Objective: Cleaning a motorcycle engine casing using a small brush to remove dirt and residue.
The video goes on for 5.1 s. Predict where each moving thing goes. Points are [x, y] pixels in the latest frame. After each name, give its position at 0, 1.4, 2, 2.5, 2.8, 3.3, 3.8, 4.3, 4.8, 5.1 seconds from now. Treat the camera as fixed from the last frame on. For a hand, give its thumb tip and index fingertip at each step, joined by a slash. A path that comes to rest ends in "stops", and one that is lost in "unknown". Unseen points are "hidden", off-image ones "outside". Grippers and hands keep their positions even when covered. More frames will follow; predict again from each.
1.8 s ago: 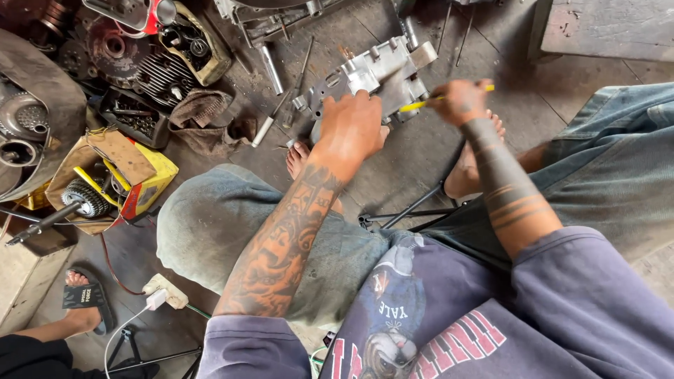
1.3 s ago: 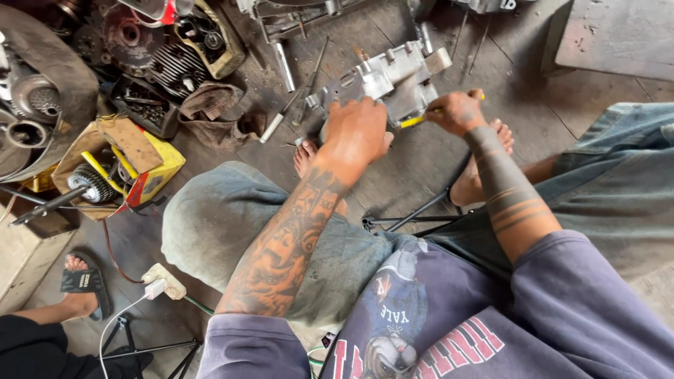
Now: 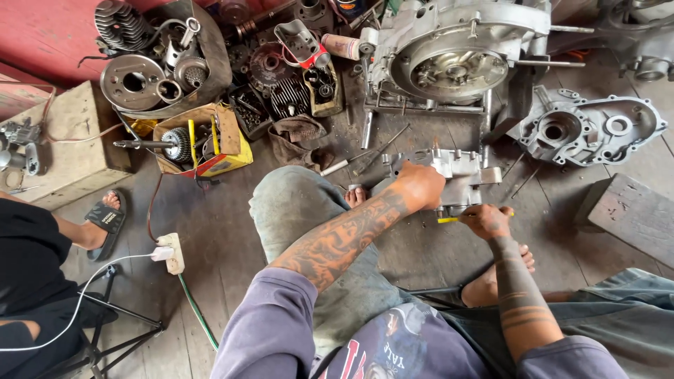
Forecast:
small yellow brush: [474, 217] [488, 212] [507, 213] [527, 209] [501, 201] [498, 192] [523, 189] [526, 194] [494, 186] [496, 196]
silver engine casing half: [448, 181] [446, 178] [449, 178] [461, 174] [463, 173] [459, 171] [458, 174] [464, 176] [458, 177] [453, 177]
left hand: [436, 204]/[426, 195] [438, 203]/[429, 196] [431, 198]/[430, 195] [438, 210]/[429, 196] [438, 211]/[429, 200] [434, 207]/[426, 202] [439, 211]/[433, 207] [439, 212]/[434, 206] [438, 213]/[432, 209] [422, 224]/[417, 216]
right hand: [462, 218]/[463, 217] [473, 211]/[476, 209] [498, 214]/[498, 211] [509, 204]/[512, 204] [486, 199]/[488, 197] [484, 192]/[483, 190] [507, 184]/[509, 186] [510, 185]/[515, 187] [497, 191]/[493, 190] [496, 195]/[498, 195]

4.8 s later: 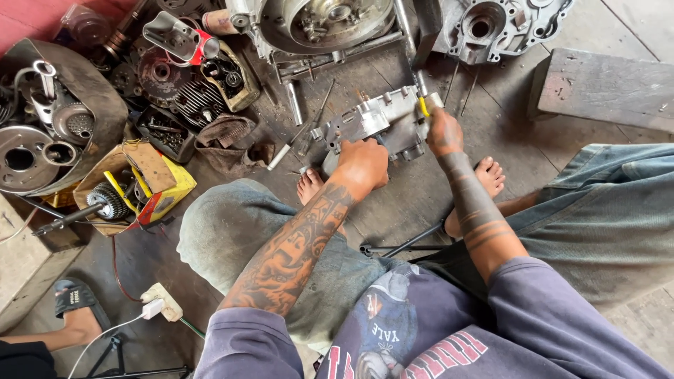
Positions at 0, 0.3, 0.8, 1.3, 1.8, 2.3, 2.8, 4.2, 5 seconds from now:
small yellow brush: [428, 114] [429, 127] [408, 118] [408, 103] [379, 106] [376, 108] [434, 102] [418, 148] [403, 156]
left hand: [378, 169]/[373, 167] [368, 185]/[363, 178] [360, 199]/[356, 191] [357, 201]/[355, 194] [353, 203]/[354, 193] [357, 207]/[352, 202] [347, 187]/[310, 175] [380, 182]/[370, 171] [378, 182]/[369, 171]
right hand: [431, 118]/[428, 118] [427, 125]/[431, 124] [394, 122]/[393, 117] [390, 111]/[389, 108] [364, 122]/[368, 122] [360, 121]/[365, 125] [415, 106]/[415, 105] [412, 151]/[419, 145] [396, 157]/[404, 150]

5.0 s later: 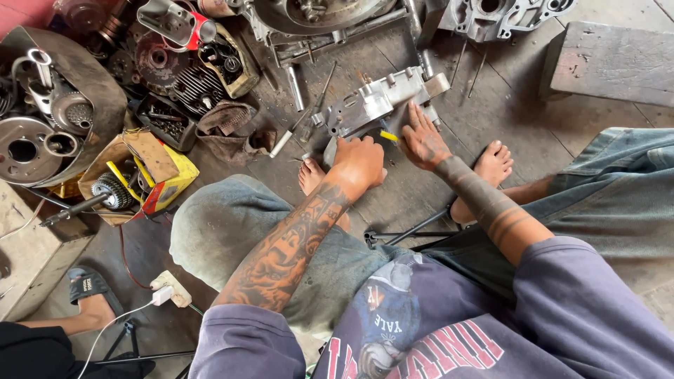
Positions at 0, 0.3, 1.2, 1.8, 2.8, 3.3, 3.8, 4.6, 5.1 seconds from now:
small yellow brush: [409, 142] [406, 152] [462, 106] [451, 105] [460, 106] [467, 118] [441, 145] [447, 133] [450, 127]
silver engine casing half: [383, 105] [384, 107] [388, 104] [394, 99] [397, 97] [396, 97] [394, 100] stops
left hand: [380, 171]/[371, 160] [375, 169]/[369, 159] [371, 173]/[360, 160] [369, 173]/[357, 160] [371, 175]/[355, 161] [371, 177]/[355, 161] [371, 170]/[356, 153] stops
right hand: [401, 144]/[409, 136] [397, 153]/[405, 146] [440, 110]/[443, 110] [432, 109]/[433, 106] [440, 106]/[444, 104] [446, 115]/[450, 114] [435, 129]/[437, 132] [439, 122]/[441, 128] [436, 119]/[437, 122]

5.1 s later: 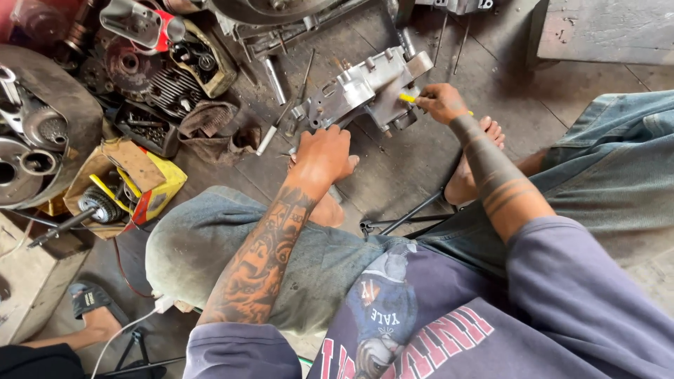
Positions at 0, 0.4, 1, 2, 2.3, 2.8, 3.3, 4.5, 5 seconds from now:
small yellow brush: [435, 106] [451, 84] [446, 106] [382, 118] [386, 113] [389, 102] [385, 106] [376, 118] [384, 107]
silver engine casing half: [369, 91] [375, 89] [359, 92] [357, 98] [358, 94] [359, 96] [362, 92] [357, 104] [360, 95]
left hand: [356, 160]/[341, 142] [353, 163]/[337, 145] [364, 158]/[354, 141] [371, 149]/[362, 163] [352, 163]/[334, 157] [350, 167]/[336, 147] [348, 165]/[335, 143] [349, 163]/[338, 148] [342, 164]/[331, 143]
right hand: [419, 99]/[421, 103] [430, 85]/[430, 82] [443, 92]/[434, 92] [378, 124]/[374, 122] [389, 109]/[383, 114] [392, 97]/[385, 103] [388, 103]/[383, 107] [379, 114]/[376, 118] [390, 105]/[382, 108]

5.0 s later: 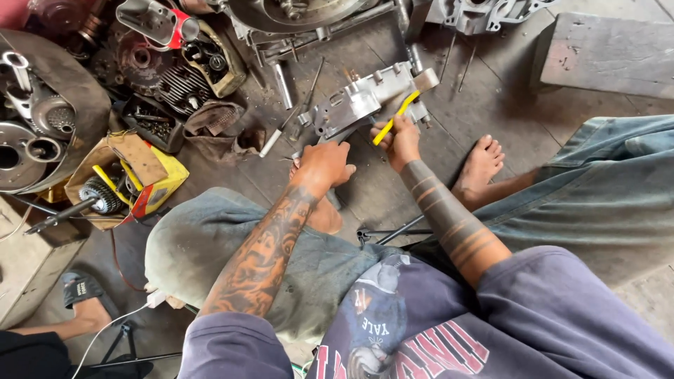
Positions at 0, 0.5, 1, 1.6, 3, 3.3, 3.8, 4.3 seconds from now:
small yellow brush: [396, 117] [396, 121] [418, 112] [409, 113] [415, 115] [400, 117] [402, 119] [409, 112]
right hand: [402, 115]/[394, 117] [401, 117]/[393, 120] [424, 109]/[415, 111] [414, 109]/[407, 114] [420, 111]/[411, 115] [405, 111]/[397, 117] [406, 114]/[398, 118] [413, 109]/[405, 111]

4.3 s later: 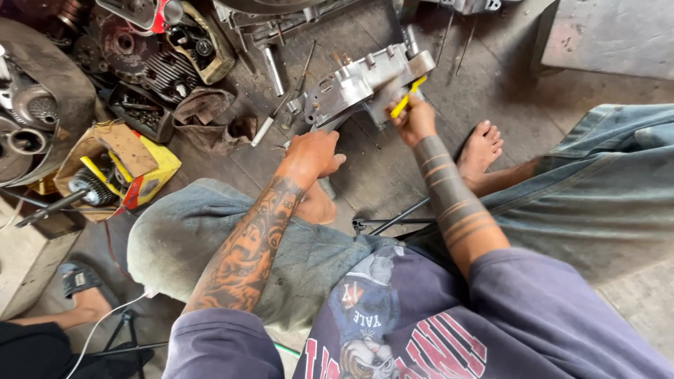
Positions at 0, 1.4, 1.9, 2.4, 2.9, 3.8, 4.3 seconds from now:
small yellow brush: [409, 97] [404, 87] [403, 85] [405, 83] [407, 79] [413, 76] [414, 79]
right hand: [413, 94]/[404, 97] [413, 84]/[404, 89] [408, 80]/[402, 87] [406, 78]/[401, 85] [413, 78]/[405, 88] [419, 76]/[415, 86] [416, 76]/[411, 85]

